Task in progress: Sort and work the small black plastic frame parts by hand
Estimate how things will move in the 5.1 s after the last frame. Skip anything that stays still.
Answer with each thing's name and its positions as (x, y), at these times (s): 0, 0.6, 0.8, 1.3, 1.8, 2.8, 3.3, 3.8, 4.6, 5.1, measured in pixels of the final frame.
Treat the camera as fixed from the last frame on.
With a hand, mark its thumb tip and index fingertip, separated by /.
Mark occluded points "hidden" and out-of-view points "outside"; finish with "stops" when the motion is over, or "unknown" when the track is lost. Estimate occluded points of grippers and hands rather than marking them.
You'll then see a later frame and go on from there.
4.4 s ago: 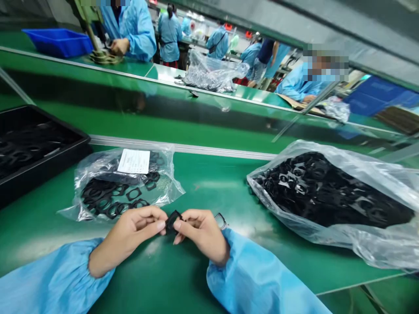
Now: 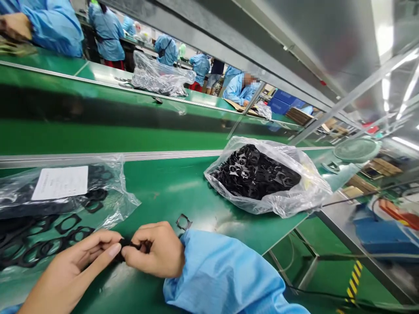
black plastic frame assembly: (127, 247) (118, 245) (113, 244) (110, 232) (110, 232) (113, 229) (113, 229) (114, 233) outside hidden
right hand: (108, 256)/(139, 255) (109, 237)/(131, 250) (105, 237)/(125, 251) (105, 238)/(119, 229) (112, 225)/(119, 231) (120, 220)/(118, 218) (112, 228)/(115, 221) (111, 233)/(114, 227) (107, 240)/(114, 239) (134, 224)/(131, 227)

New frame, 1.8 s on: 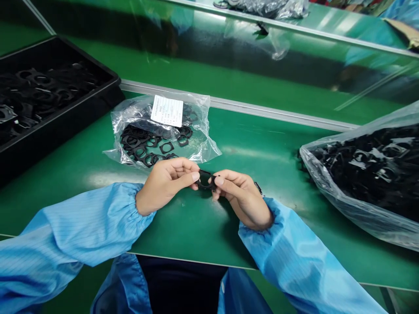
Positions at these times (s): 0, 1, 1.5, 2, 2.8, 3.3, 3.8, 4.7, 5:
black plastic frame assembly: (206, 180) (207, 178) (207, 178) (208, 182) (47, 61) hidden hidden hidden hidden
square frame plate with round opening: (257, 188) (257, 188) (257, 188) (257, 188) (257, 188) (254, 193) (251, 197) (241, 232) (237, 245)
left hand: (204, 173)/(198, 174) (201, 173)/(201, 171) (199, 177)/(200, 171) (203, 182)/(203, 175) (52, 65)/(51, 68) (156, 143)/(167, 144) (184, 141)/(187, 146) (199, 173)/(201, 172) (200, 166)/(206, 168)
right hand: (212, 175)/(212, 183) (217, 173)/(211, 170) (211, 178)/(207, 171) (208, 182)/(207, 177) (202, 185)/(203, 186) (227, 183)/(222, 184) (263, 199)/(257, 195) unknown

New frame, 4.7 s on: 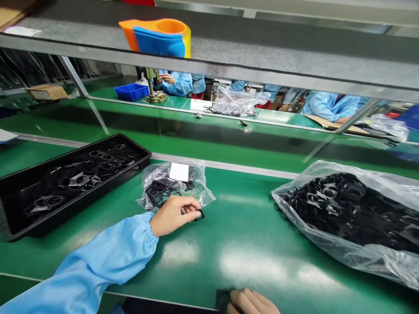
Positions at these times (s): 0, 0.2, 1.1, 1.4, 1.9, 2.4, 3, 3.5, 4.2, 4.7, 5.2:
square frame plate with round opening: (231, 260) (228, 269) (209, 213) (209, 212) (208, 212) (208, 217) (206, 215) (208, 207) (205, 213) stops
small black plastic ring frame: (196, 214) (197, 210) (202, 216) (207, 213) (206, 212) (207, 218) (204, 216) (206, 207) (203, 214) stops

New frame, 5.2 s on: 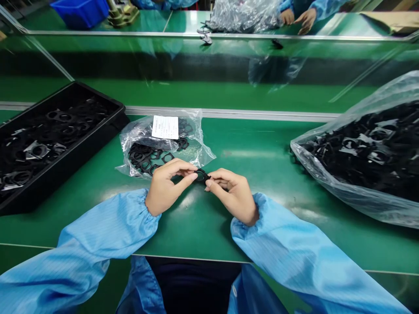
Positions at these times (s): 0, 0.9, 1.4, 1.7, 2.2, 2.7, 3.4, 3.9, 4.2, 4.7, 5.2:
square frame plate with round opening: (203, 176) (206, 180) (203, 182) (203, 177) (202, 177) (204, 177) (205, 175) (204, 176) (204, 176) (207, 174) (210, 185)
small black plastic ring frame: (202, 176) (206, 180) (203, 182) (202, 177) (202, 177) (203, 177) (204, 174) (203, 175) (203, 176) (206, 174) (209, 185)
left hand: (196, 173)/(197, 171) (199, 178)/(200, 176) (197, 176)/(198, 175) (197, 175)/(199, 173) (196, 175)/(194, 176) (197, 177)/(198, 179) (197, 176)/(197, 169) (195, 175)/(196, 173) (194, 175)/(196, 175) (203, 182)/(200, 176) (202, 186)/(202, 186)
right hand: (202, 179)/(204, 181) (205, 179)/(208, 184) (207, 179)/(204, 184) (207, 178)/(201, 180) (207, 179)/(200, 180) (209, 177)/(206, 177) (210, 175)/(213, 179) (205, 178)/(209, 179) (206, 177)/(209, 179) (205, 179)/(212, 177) (204, 183)/(203, 186)

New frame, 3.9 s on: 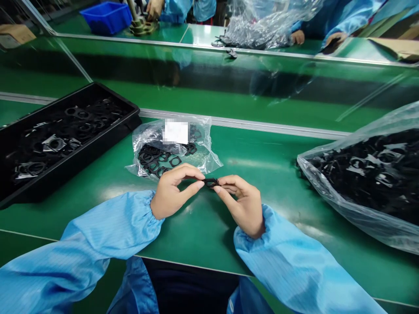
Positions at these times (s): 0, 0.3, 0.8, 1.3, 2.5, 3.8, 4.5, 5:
square frame plate with round opening: (211, 183) (211, 183) (214, 182) (216, 192) (211, 185) stops
small black plastic ring frame: (210, 182) (210, 183) (213, 182) (215, 192) (210, 185) stops
left hand: (202, 181)/(203, 180) (201, 181)/(204, 181) (209, 189)/(207, 183) (208, 193)/(208, 193) (203, 185)/(205, 188) (209, 183)/(205, 178) (209, 183)/(203, 186) (209, 185)/(206, 189)
right hand: (212, 186)/(215, 186) (213, 185)/(215, 186) (212, 186)/(218, 185) (210, 189)/(209, 193) (217, 190)/(209, 188) (221, 185)/(215, 177) (208, 189)/(212, 193) (210, 188)/(212, 196)

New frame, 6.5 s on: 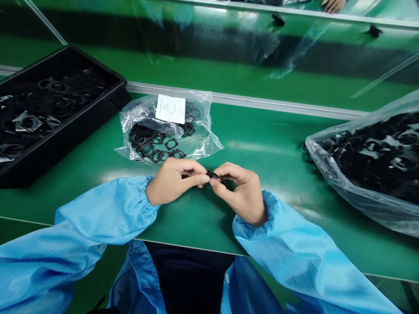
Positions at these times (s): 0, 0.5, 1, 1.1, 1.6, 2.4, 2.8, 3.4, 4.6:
left hand: (218, 177)/(204, 183) (217, 179)/(204, 183) (212, 178)/(200, 183) (213, 178)/(202, 184) (214, 176)/(202, 184) (215, 176)/(203, 183) (214, 175)/(202, 181) (213, 177)/(203, 183) (214, 179)/(206, 175)

